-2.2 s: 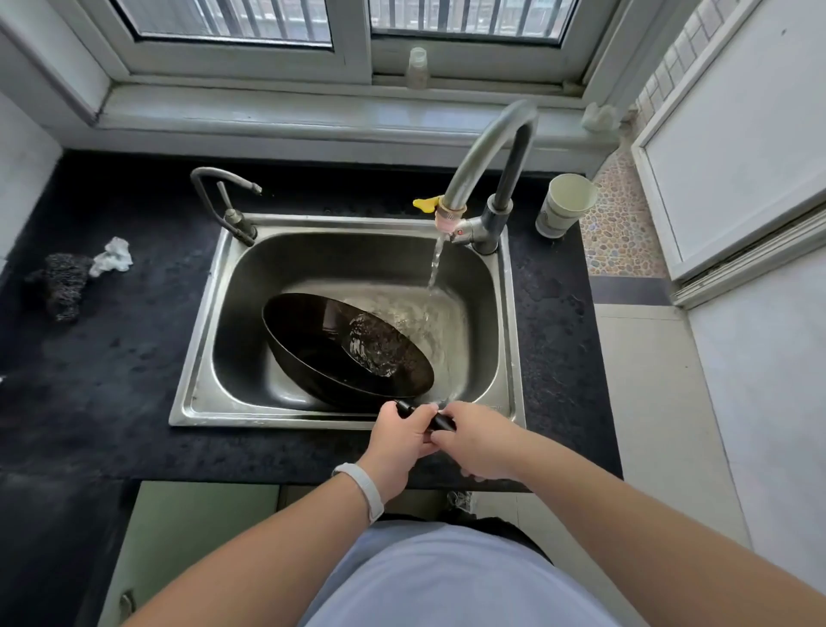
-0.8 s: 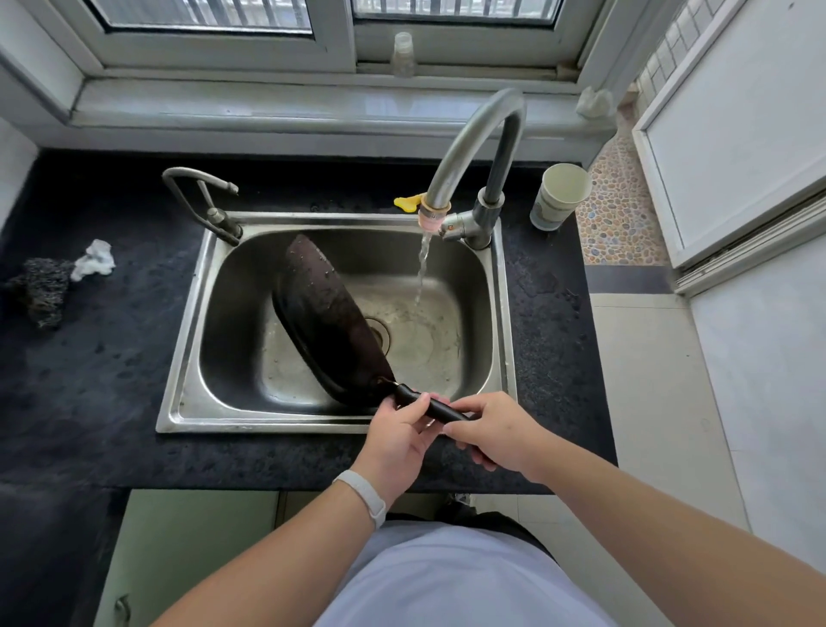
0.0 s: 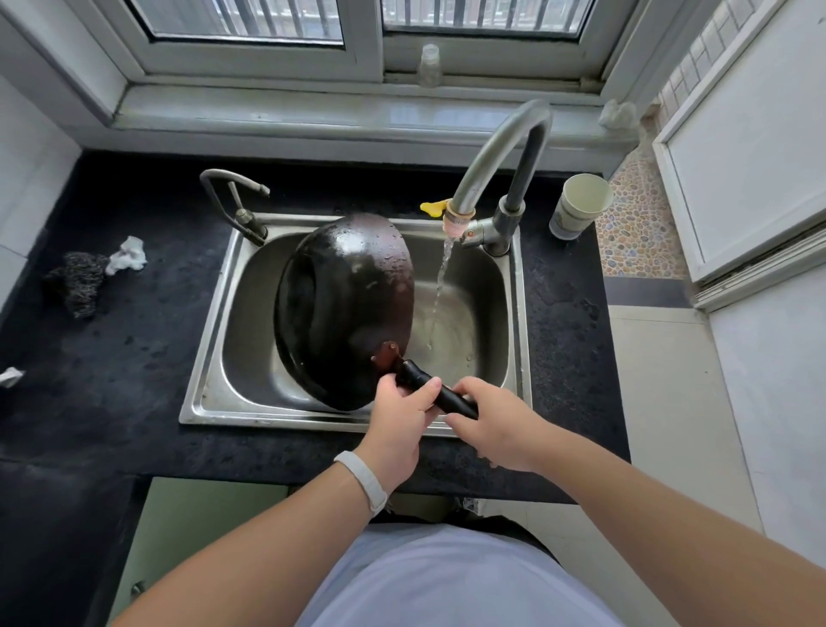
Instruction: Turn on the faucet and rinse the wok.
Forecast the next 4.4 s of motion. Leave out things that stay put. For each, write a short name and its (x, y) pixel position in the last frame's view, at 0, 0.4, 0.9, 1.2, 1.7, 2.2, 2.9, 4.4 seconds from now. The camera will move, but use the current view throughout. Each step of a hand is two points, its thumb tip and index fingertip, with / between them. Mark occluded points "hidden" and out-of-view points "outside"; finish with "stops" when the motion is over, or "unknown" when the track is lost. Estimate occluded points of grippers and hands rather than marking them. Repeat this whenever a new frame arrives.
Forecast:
dark wok with black handle: (345, 310) (335, 334) (383, 352) (402, 348) (409, 326) (413, 287) (421, 292) (418, 318)
left hand: (435, 383)/(423, 374) (421, 392)/(405, 389) (451, 408)/(438, 404) (463, 411)/(451, 407) (465, 384)/(450, 384) (476, 346)/(459, 344) (494, 377)/(470, 363) (470, 451)/(460, 425)
right hand: (445, 414)/(447, 403) (429, 430)/(430, 428) (449, 443)/(445, 442) (456, 446)/(452, 447) (455, 416)/(450, 423) (460, 391)/(459, 388) (478, 418)/(469, 409) (452, 487)/(455, 450)

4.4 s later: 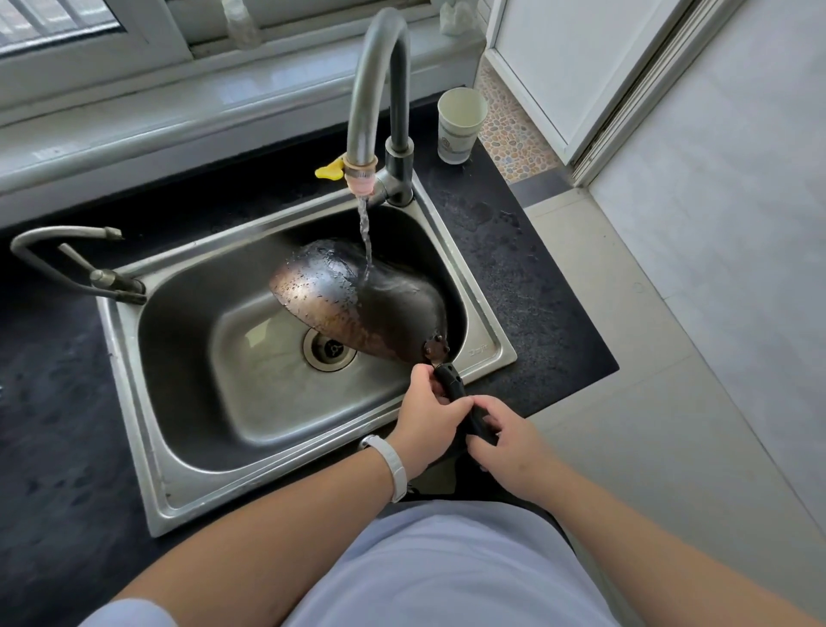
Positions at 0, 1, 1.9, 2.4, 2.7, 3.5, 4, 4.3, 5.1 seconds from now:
dark wok with black handle: (361, 299) (371, 286) (358, 308) (353, 307) (350, 326) (389, 321) (440, 297) (434, 303) (353, 315)
left hand: (470, 398)/(450, 380) (479, 395)/(462, 376) (470, 402)/(459, 378) (466, 389)/(447, 374) (459, 383)/(456, 381) (485, 373)/(500, 378) (518, 370)/(530, 368) (518, 378)/(532, 375) (449, 359)/(458, 358)
right hand: (470, 439)/(457, 404) (472, 433)/(472, 416) (474, 434)/(475, 424) (475, 431)/(476, 409) (477, 439)/(480, 413) (522, 451)/(531, 420) (548, 433)/(564, 430) (548, 438)/(561, 431) (486, 416)/(490, 410)

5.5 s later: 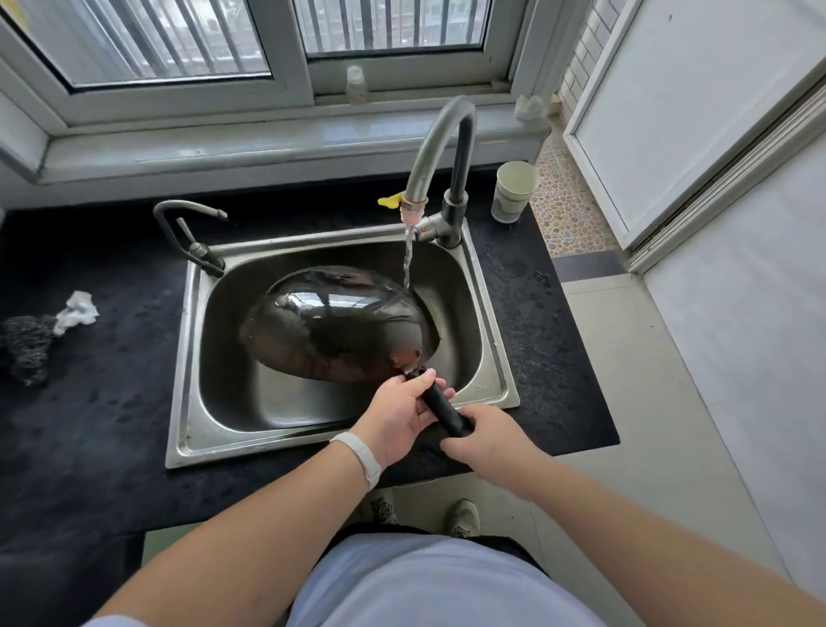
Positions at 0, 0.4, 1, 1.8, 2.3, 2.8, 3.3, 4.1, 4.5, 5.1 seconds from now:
dark wok with black handle: (341, 323) (322, 296) (303, 300) (282, 308) (295, 327) (337, 339) (373, 341) (380, 335) stops
left hand: (434, 373)/(437, 379) (407, 371)/(412, 367) (406, 366)/(403, 370) (391, 385)/(385, 373) (402, 394)/(396, 387) (436, 389)/(433, 386) (459, 385)/(458, 386) (441, 368)/(427, 361) (383, 260)/(383, 253) (417, 227)/(416, 222)
right hand: (447, 445)/(454, 439) (412, 436)/(401, 430) (406, 413)/(415, 415) (386, 424)/(391, 430) (404, 437)/(404, 432) (447, 422)/(438, 421) (472, 410)/(468, 413) (481, 394)/(487, 388) (481, 390)/(481, 378) (483, 389)/(482, 380)

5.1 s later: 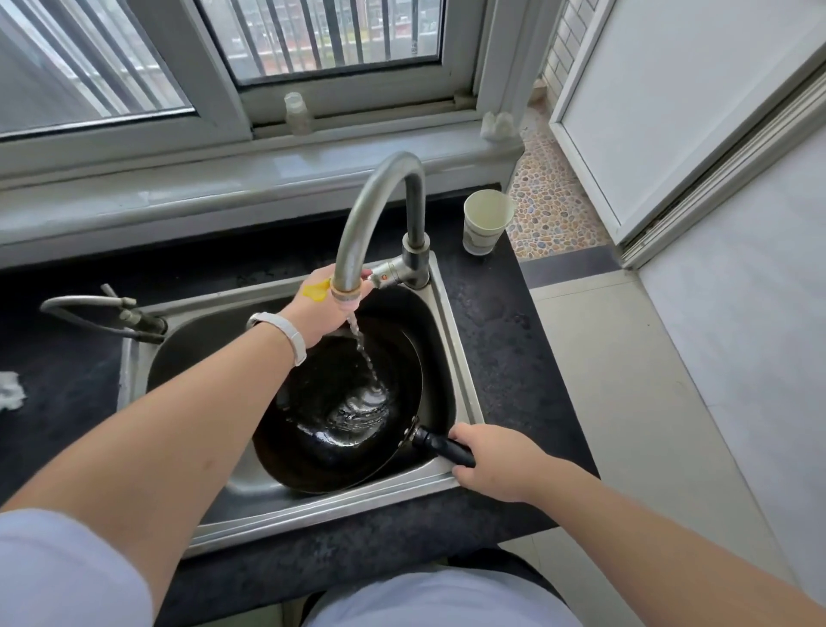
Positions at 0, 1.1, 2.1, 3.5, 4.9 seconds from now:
dark wok with black handle: (339, 405) (345, 405) (350, 404) (263, 445) (141, 545)
left hand: (371, 283)/(371, 273) (360, 349)/(357, 344) (437, 450)/(431, 444) (417, 458)/(395, 445) (385, 501)/(336, 516)
right hand: (454, 467)/(454, 452) (458, 469)/(446, 442) (459, 475)/(458, 473) (440, 504)/(428, 496) outside/(433, 621)

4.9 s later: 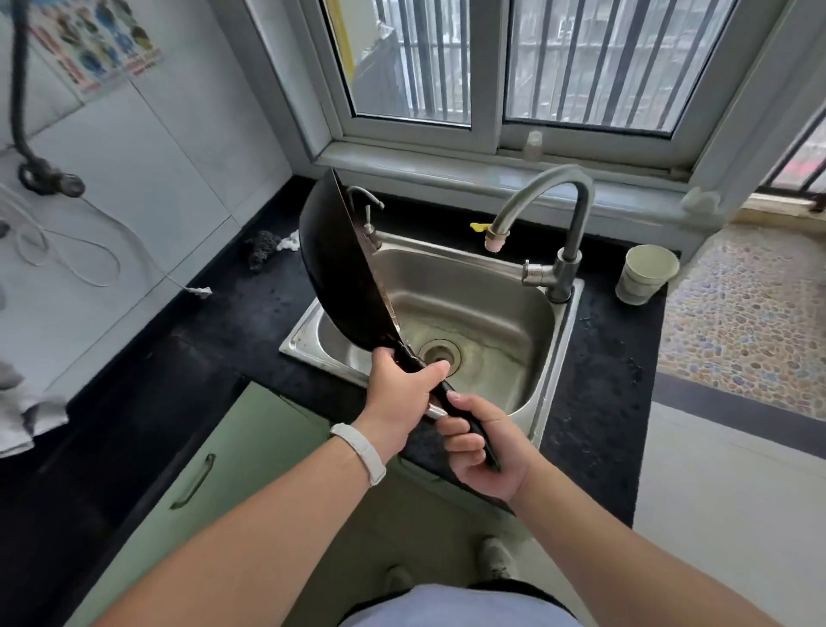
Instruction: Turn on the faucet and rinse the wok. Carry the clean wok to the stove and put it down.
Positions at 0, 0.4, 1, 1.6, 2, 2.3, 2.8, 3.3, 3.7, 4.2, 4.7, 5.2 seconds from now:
dark wok with black handle: (347, 265) (331, 278) (130, 371) outside hidden hidden hidden hidden hidden hidden hidden hidden
left hand: (446, 362)/(414, 356) (446, 364)/(413, 360) (317, 410)/(296, 403) outside outside outside unknown
right hand: (450, 407)/(434, 409) (448, 409)/(453, 418) (344, 462)/(325, 457) outside outside unknown

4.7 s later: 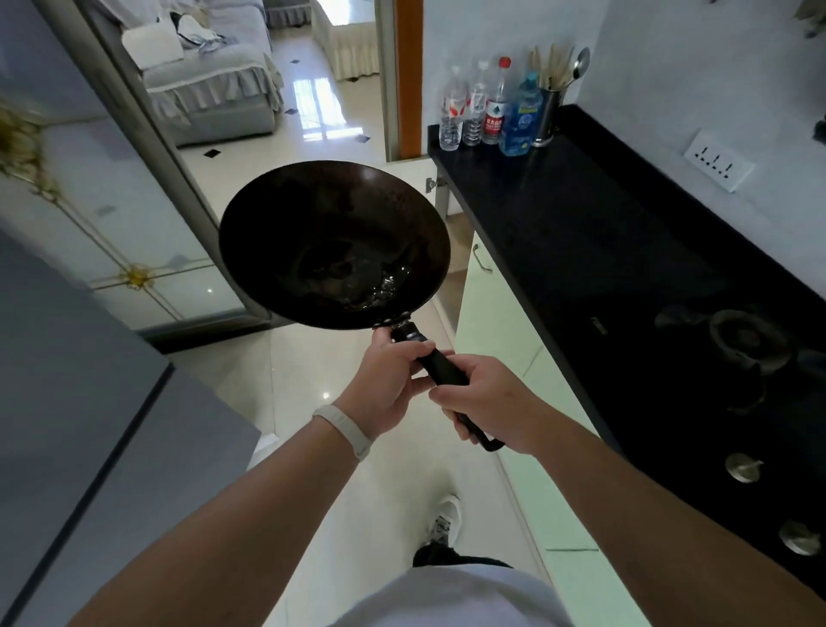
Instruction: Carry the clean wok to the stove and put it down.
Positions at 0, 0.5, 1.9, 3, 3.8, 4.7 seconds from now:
dark wok with black handle: (334, 244) (397, 135) (551, 120) (631, 166) (632, 173) (623, 170)
left hand: (433, 350)/(423, 327) (468, 232)/(459, 216) (531, 189)/(538, 191) (574, 217)/(585, 220) (560, 212)/(573, 219) (519, 167)/(533, 169)
right hand: (437, 395)/(433, 395) (467, 256)/(460, 251) (504, 200)/(503, 195) (544, 217)/(551, 217) (543, 199)/(540, 208) (539, 174)/(562, 180)

